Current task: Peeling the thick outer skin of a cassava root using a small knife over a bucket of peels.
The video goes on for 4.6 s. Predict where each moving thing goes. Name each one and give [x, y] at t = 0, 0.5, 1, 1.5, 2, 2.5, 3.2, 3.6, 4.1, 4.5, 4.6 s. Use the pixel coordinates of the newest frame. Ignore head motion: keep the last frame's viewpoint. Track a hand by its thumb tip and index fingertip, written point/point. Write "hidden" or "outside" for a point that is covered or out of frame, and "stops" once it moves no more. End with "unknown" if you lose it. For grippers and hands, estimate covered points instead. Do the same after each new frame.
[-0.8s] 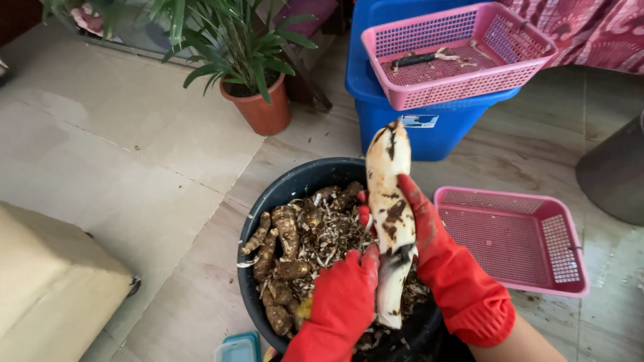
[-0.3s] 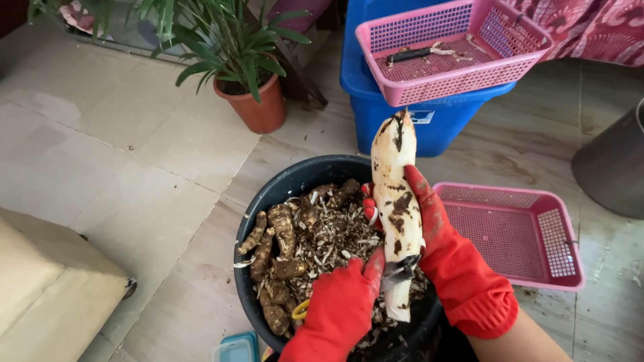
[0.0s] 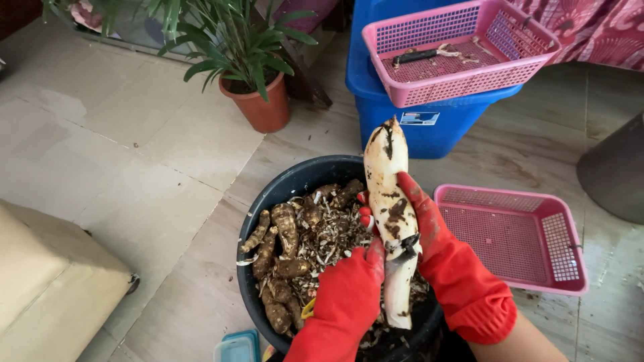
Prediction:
long white cassava root: [394, 221] [396, 220] [390, 227] [389, 227] [384, 231] [378, 238] [380, 241] [382, 234] [378, 249] stops
yellow-handled peeler knife: [396, 255] [400, 255] [392, 257] [380, 255] [374, 251] [369, 239] [353, 231] [376, 255] [359, 230] [372, 242] [368, 233]
left hand: [375, 264]/[375, 251] [380, 262]/[376, 243] [375, 248]/[365, 265] [353, 279]/[362, 249] [356, 268]/[358, 256] [359, 249]/[353, 242] [340, 229]/[364, 251] [348, 271]/[358, 254] [349, 252]/[345, 235] [359, 249]/[355, 249] [357, 244]/[351, 242]
right hand: [401, 177]/[361, 194] [399, 175]/[363, 193] [388, 183]/[357, 205] [387, 181]/[355, 202] [384, 181]/[351, 202] [381, 186]/[349, 219] [376, 184]/[346, 220] [383, 183]/[352, 203] [370, 198]/[352, 208] [372, 193]/[347, 215] [375, 192]/[347, 210]

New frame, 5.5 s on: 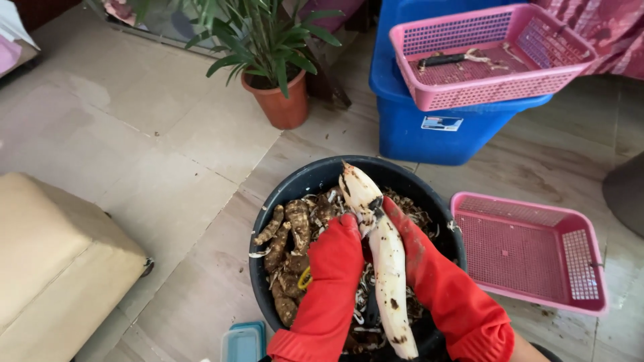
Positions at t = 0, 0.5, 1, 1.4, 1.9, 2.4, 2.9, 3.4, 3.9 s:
long white cassava root: [387, 256] [391, 262] [399, 255] [404, 248] [409, 254] [409, 252] [415, 250] [409, 254] [396, 260]
yellow-handled peeler knife: [366, 215] [333, 204] [374, 230] [377, 245] [376, 228] [373, 228] [381, 240] [373, 227] [360, 214]
left hand: [350, 218]/[348, 232] [328, 230]/[322, 212] [358, 243]/[353, 238] [347, 265]/[351, 254] [356, 237]/[353, 238] [351, 252]/[351, 238] [357, 258]/[358, 245] [349, 241]/[349, 234] [343, 232]/[341, 224]
right hand: [389, 202]/[368, 215] [385, 208]/[355, 233] [395, 196]/[363, 214] [414, 195]/[372, 212] [404, 199]/[371, 214] [405, 196]/[381, 209] [412, 196]/[379, 212] [405, 200]/[378, 221] [386, 213]/[365, 232]

